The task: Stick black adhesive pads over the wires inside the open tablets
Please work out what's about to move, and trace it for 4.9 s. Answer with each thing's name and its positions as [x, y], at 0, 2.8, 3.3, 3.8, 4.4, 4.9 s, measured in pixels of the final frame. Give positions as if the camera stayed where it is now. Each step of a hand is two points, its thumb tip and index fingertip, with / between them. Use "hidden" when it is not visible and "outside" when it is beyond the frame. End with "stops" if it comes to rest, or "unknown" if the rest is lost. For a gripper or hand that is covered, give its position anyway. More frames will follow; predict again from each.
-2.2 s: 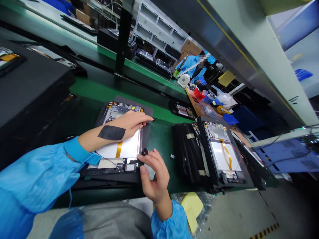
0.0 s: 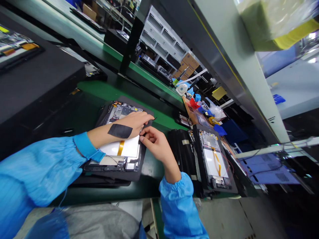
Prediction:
open tablet on black foam sheet with tape tabs: [184, 120] hidden hidden [142, 128] [135, 141] [139, 137]
black adhesive pad: hidden hidden [96, 95] [50, 126] [126, 149] [141, 160]

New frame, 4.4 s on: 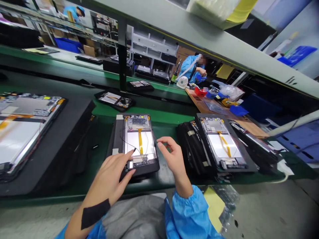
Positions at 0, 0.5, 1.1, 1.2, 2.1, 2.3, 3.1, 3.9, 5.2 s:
black adhesive pad: [134, 150] [145, 155] [146, 155] [146, 153] hidden hidden hidden [151, 157] [154, 161]
left hand: [130, 166]/[132, 152] [146, 171]/[143, 155] [137, 166]/[147, 158] [138, 166]/[145, 156] [145, 167]/[151, 154] [147, 164]/[157, 151] [149, 162]/[159, 147] [146, 166]/[150, 162] [145, 167]/[152, 161]
right hand: [158, 144]/[156, 143] [151, 168]/[149, 165] [150, 159]/[148, 159] [150, 160]/[148, 160] [154, 157]/[149, 155] [156, 155]/[153, 156] [163, 150]/[162, 153] [153, 153]/[154, 159] [150, 155]/[157, 151]

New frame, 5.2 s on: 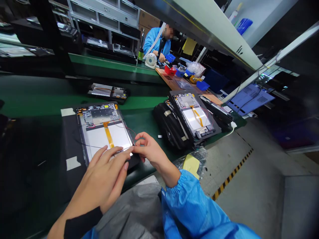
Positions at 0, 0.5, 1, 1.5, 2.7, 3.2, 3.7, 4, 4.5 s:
black adhesive pad: hidden hidden hidden hidden [97, 238] outside [141, 185] [152, 119] [133, 134]
right hand: [126, 148]/[135, 140] [133, 156]/[128, 150] [130, 164]/[127, 149] [128, 164]/[129, 146] [91, 233]/[88, 238] [105, 227]/outside [148, 170]/[147, 180] [151, 125]/[151, 119] [134, 147]/[134, 135]

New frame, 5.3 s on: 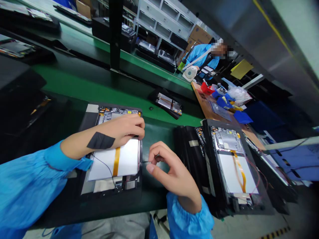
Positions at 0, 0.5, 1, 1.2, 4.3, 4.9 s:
open tablet on black foam sheet: [169, 104] [169, 104] [169, 104] [169, 104] [182, 71] [130, 147]
black adhesive pad: [146, 163] [139, 153] [138, 154] [138, 155] hidden hidden
left hand: [135, 130]/[137, 141] [135, 131]/[136, 140] [137, 130]/[138, 138] [137, 130]/[137, 139] [68, 140]/[75, 123] [69, 171]/[75, 143]
right hand: [146, 164]/[148, 164] [140, 151]/[138, 152] [137, 160]/[136, 146] [129, 198]/[132, 165] [200, 66]/[198, 70] [142, 129]/[154, 123]

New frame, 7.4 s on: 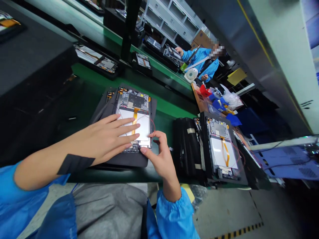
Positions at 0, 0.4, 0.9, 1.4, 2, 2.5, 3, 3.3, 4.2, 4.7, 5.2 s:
black adhesive pad: hidden [98, 165] [89, 172] [133, 144] [151, 152] [153, 146] [148, 143] [145, 144] [144, 145] [145, 145] [148, 145]
right hand: [142, 147]/[148, 138] [105, 164]/[91, 159] [91, 164]/[87, 174] [137, 148]/[140, 150] [152, 161]/[156, 156] [155, 146]/[152, 148] [149, 141]/[152, 146] [147, 141]/[150, 146] [146, 142]/[150, 146] [145, 141]/[150, 144] [146, 140]/[154, 142]

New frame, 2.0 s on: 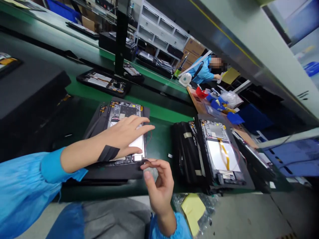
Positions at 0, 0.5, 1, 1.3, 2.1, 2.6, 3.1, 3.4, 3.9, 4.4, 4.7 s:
black adhesive pad: [144, 162] [144, 156] [140, 153] [137, 154] [137, 155] [138, 155] [141, 154] [145, 153] [144, 156] hidden hidden
left hand: [138, 147]/[151, 131] [146, 150]/[144, 148] [149, 150]/[146, 146] [149, 148]/[146, 146] [150, 146]/[146, 145] [147, 143]/[149, 145] [133, 151]/[138, 161] [131, 152]/[140, 159] [132, 157]/[141, 156] [135, 159]/[144, 156] [116, 158]/[128, 148]
right hand: [146, 171]/[149, 165] [145, 156]/[145, 157] [141, 150]/[145, 155] [138, 151]/[143, 155] [138, 151]/[143, 156] [137, 150]/[143, 153] [138, 149]/[147, 150] [147, 151]/[147, 151] [146, 164]/[142, 154] [86, 206]/[72, 205] [67, 225]/outside

